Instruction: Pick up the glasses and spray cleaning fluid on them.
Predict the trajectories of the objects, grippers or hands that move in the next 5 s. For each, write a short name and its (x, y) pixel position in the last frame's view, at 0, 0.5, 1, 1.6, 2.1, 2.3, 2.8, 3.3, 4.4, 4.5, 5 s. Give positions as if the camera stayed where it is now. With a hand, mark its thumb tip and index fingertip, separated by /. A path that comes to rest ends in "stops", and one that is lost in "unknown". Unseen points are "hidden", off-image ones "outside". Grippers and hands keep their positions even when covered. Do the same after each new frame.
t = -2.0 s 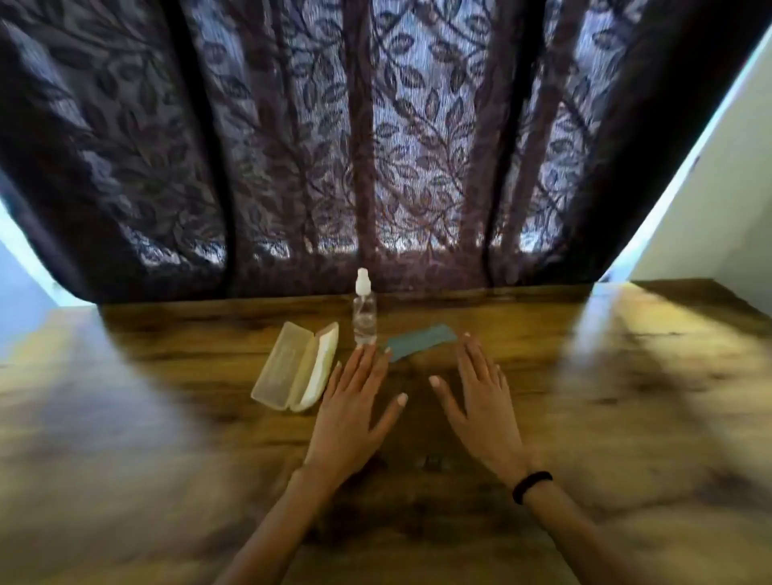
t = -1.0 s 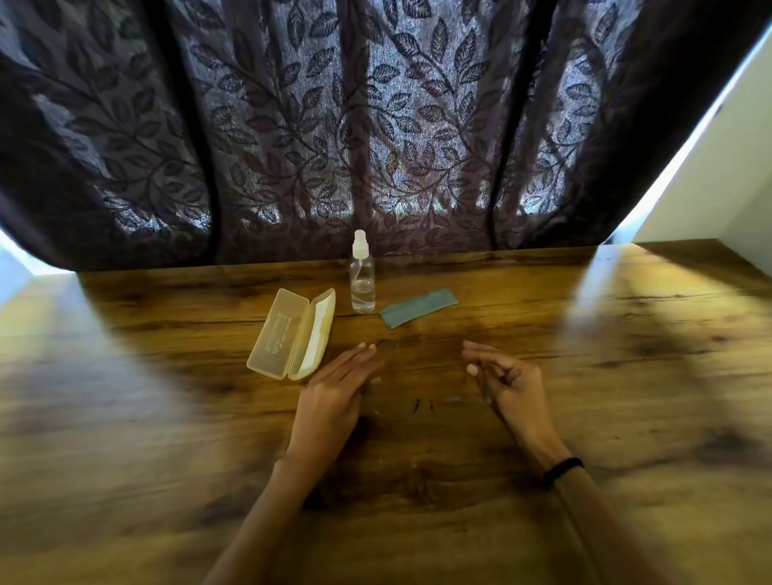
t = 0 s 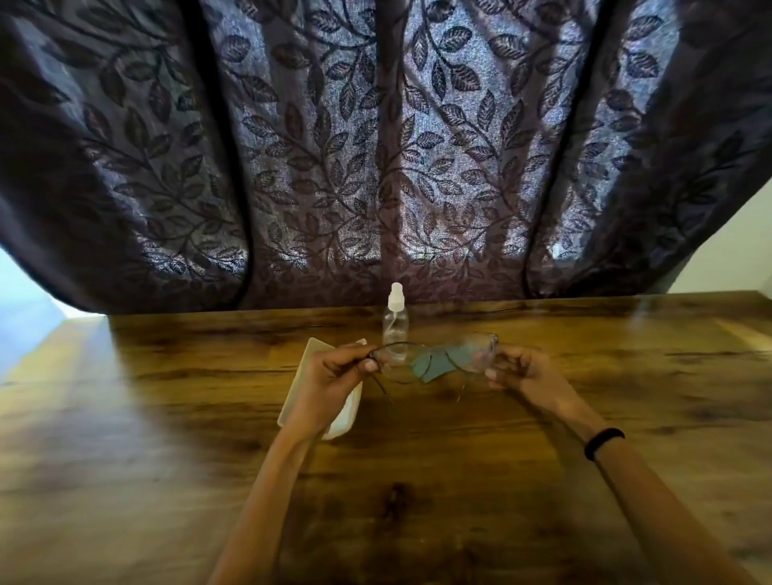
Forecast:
clear-framed eyeglasses: (433, 356) (412, 348) (418, 349) (443, 339) (441, 340) (447, 341) (450, 341) (441, 334) (383, 339) (384, 347) (389, 361)
clear spray bottle with white nozzle: (396, 323) (392, 325) (430, 310) (524, 355) (464, 389) (479, 387) (545, 373) (532, 376) (526, 395) stops
left hand: (373, 363)/(396, 352) (363, 358)/(373, 356) (368, 362)/(378, 351) (387, 358)/(398, 341) (396, 353)/(408, 343) (394, 352)/(406, 344) (393, 356)/(406, 346) (380, 354)/(399, 341) (321, 332)/(327, 308) (350, 321)/(353, 301) (370, 345)/(373, 337)
right hand: (485, 375)/(475, 362) (391, 323)/(391, 298) (424, 298)/(431, 271) (508, 313)/(526, 272) (433, 384)/(428, 320) (444, 378)/(447, 319) (509, 349)/(537, 298) (508, 354)/(538, 328) (477, 315)/(481, 313) (473, 318)/(477, 315) (478, 319)/(481, 301)

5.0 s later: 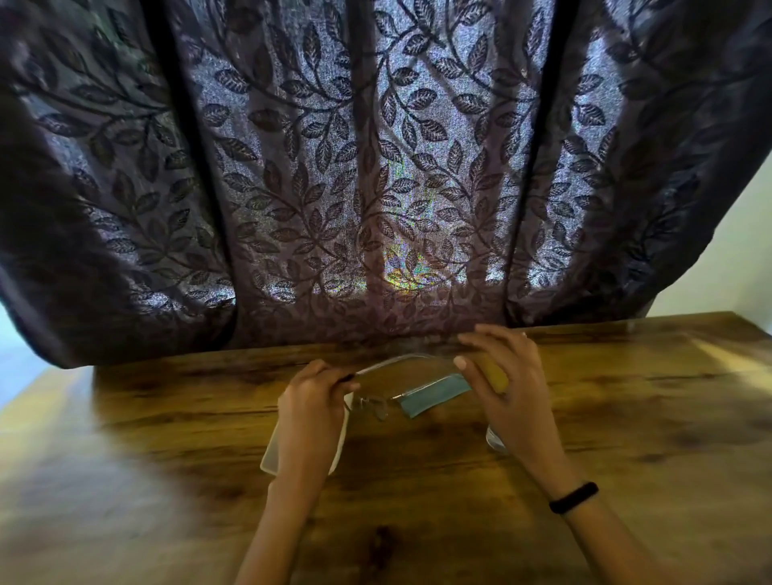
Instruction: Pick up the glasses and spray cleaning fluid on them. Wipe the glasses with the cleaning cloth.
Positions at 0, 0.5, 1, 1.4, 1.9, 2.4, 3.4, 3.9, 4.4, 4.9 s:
clear-framed eyeglasses: (369, 400) (394, 386) (407, 376) (410, 371) (414, 372) (406, 375) (386, 372) (380, 369) (384, 367) (391, 364)
clear spray bottle with white nozzle: (495, 437) (510, 409) (468, 413) (430, 414) (491, 396) (518, 397) stops
teal cleaning cloth: (434, 393) (434, 393) (434, 393) (434, 393) (434, 393) (434, 393) (434, 393) (420, 394) (424, 397) (390, 375)
left hand: (352, 384)/(355, 375) (358, 385)/(352, 375) (370, 388)/(366, 378) (374, 393)/(368, 383) (374, 393)/(368, 381) (371, 391)/(365, 377) (354, 390)/(351, 378) (346, 386)/(343, 376) (349, 385)/(343, 374) (358, 387)/(352, 374)
right hand: (454, 355)/(456, 337) (484, 410)/(520, 357) (445, 414)/(452, 360) (407, 413)/(413, 362) (467, 385)/(485, 336) (493, 386)/(521, 366) (432, 396)/(424, 383) (429, 389)/(431, 391) (430, 371)/(432, 376) (393, 373)/(405, 363)

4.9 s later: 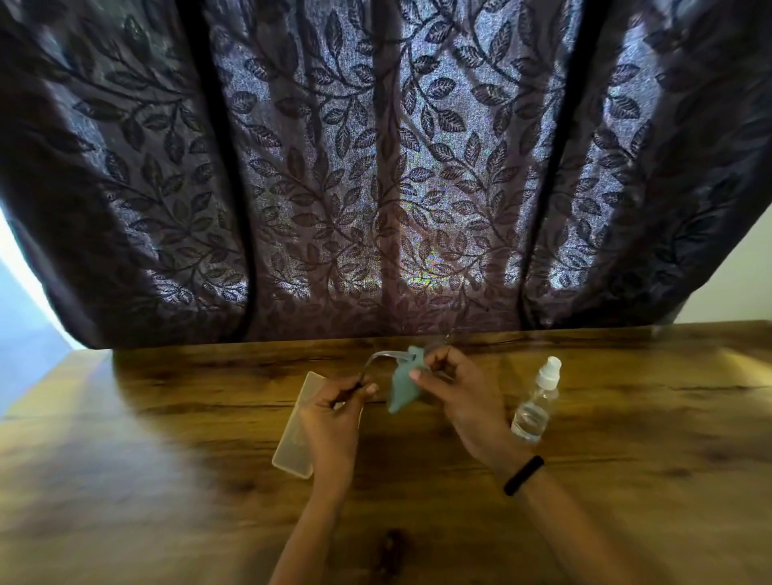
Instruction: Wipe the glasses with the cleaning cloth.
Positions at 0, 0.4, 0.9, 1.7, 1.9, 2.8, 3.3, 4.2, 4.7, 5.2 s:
clear-framed eyeglasses: (407, 364) (409, 365) (413, 373) (412, 365) (416, 367) (418, 363) (422, 369) (412, 368) (424, 372) (425, 375)
teal cleaning cloth: (408, 378) (408, 387) (399, 396) (402, 389) (399, 400) (397, 393) (421, 381) (407, 414) (453, 367) (440, 378)
right hand: (409, 373)/(422, 364) (391, 388)/(399, 361) (399, 397)/(389, 369) (420, 401)/(398, 348) (407, 408)/(393, 342) (406, 404)/(405, 334) (433, 390)/(428, 330) (421, 416)/(408, 360) (460, 367)/(450, 348) (439, 381)/(424, 352)

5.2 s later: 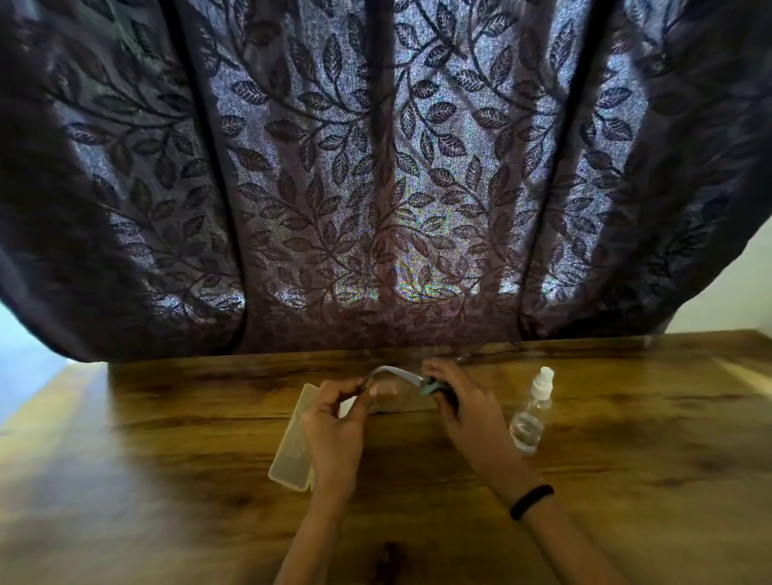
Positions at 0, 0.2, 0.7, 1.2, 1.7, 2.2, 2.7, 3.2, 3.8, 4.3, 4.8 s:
clear-framed eyeglasses: (421, 386) (419, 385) (419, 386) (418, 383) (424, 386) (421, 387) (415, 388) (400, 385) (402, 390) (398, 392) (440, 378)
teal cleaning cloth: (435, 388) (445, 378) (438, 384) (451, 394) (439, 385) (435, 387) (445, 403) (455, 417) (475, 452) stops
left hand: (376, 391)/(370, 384) (376, 391)/(370, 383) (374, 391)/(370, 381) (375, 388)/(369, 382) (381, 393)/(381, 383) (377, 396)/(378, 384) (371, 395)/(366, 386) (355, 394)/(349, 389) (353, 393)/(353, 387) (359, 394)/(364, 384) (424, 387)/(424, 377)
right hand: (435, 392)/(420, 363) (454, 396)/(443, 359) (448, 386)/(432, 342) (456, 397)/(450, 350) (442, 383)/(430, 340) (449, 400)/(433, 386) (461, 427)/(437, 392) (473, 432)/(454, 403) (460, 362)/(454, 353) (440, 367)/(438, 361) (454, 349)/(449, 347)

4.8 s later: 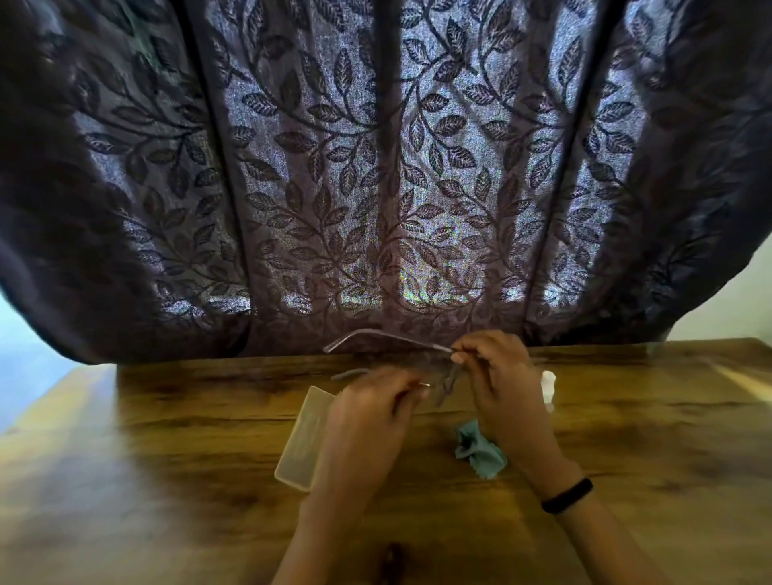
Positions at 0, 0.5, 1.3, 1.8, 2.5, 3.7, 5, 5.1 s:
clear-framed eyeglasses: (444, 380) (437, 382) (429, 345) (432, 350) (432, 337) (427, 350) (432, 365) (428, 366)
teal cleaning cloth: (480, 450) (480, 450) (465, 443) (464, 370) (407, 351) (416, 361) (438, 354) (435, 354)
left hand: (428, 389)/(428, 379) (430, 378)/(442, 353) (376, 359)/(381, 338) (380, 368)/(384, 345) (382, 363)/(387, 340) (375, 365)/(378, 345) (380, 374)/(383, 359) (378, 373)/(381, 358)
right hand: (457, 352)/(453, 350) (445, 385)/(431, 371) (451, 439)/(451, 420) (460, 353)/(457, 337) (417, 374)/(400, 347) (424, 391)/(401, 366) (454, 367)/(437, 350) (449, 369)/(432, 352)

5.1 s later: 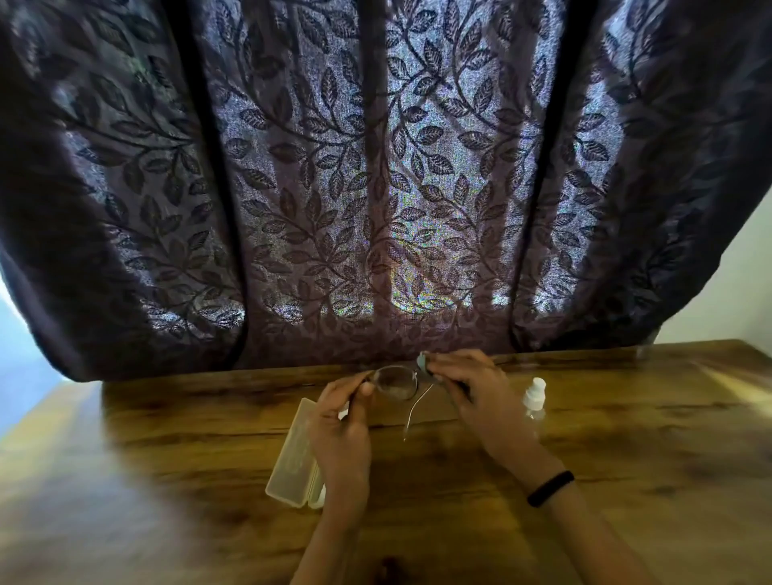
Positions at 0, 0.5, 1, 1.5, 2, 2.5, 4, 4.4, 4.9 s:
clear-framed eyeglasses: (419, 375) (424, 373) (422, 367) (404, 360) (411, 371) (400, 366) (386, 376) (383, 375) (400, 376)
teal cleaning cloth: (425, 363) (422, 364) (406, 367) (428, 383) (428, 364) (469, 366) (438, 450) (443, 456) (456, 383)
left hand: (369, 384)/(372, 369) (371, 381)/(375, 367) (370, 379)/(376, 366) (348, 378)/(351, 368) (352, 385)/(356, 371) (344, 387)/(346, 374) (324, 384)/(330, 378) (322, 386)/(330, 380) (336, 388)/(345, 378)
right hand: (439, 378)/(423, 362) (443, 386)/(419, 362) (434, 397)/(403, 364) (454, 412)/(424, 379) (463, 396)/(433, 364) (479, 355)/(478, 331) (437, 430)/(430, 434) (441, 431)/(435, 430) (452, 373)/(448, 354)

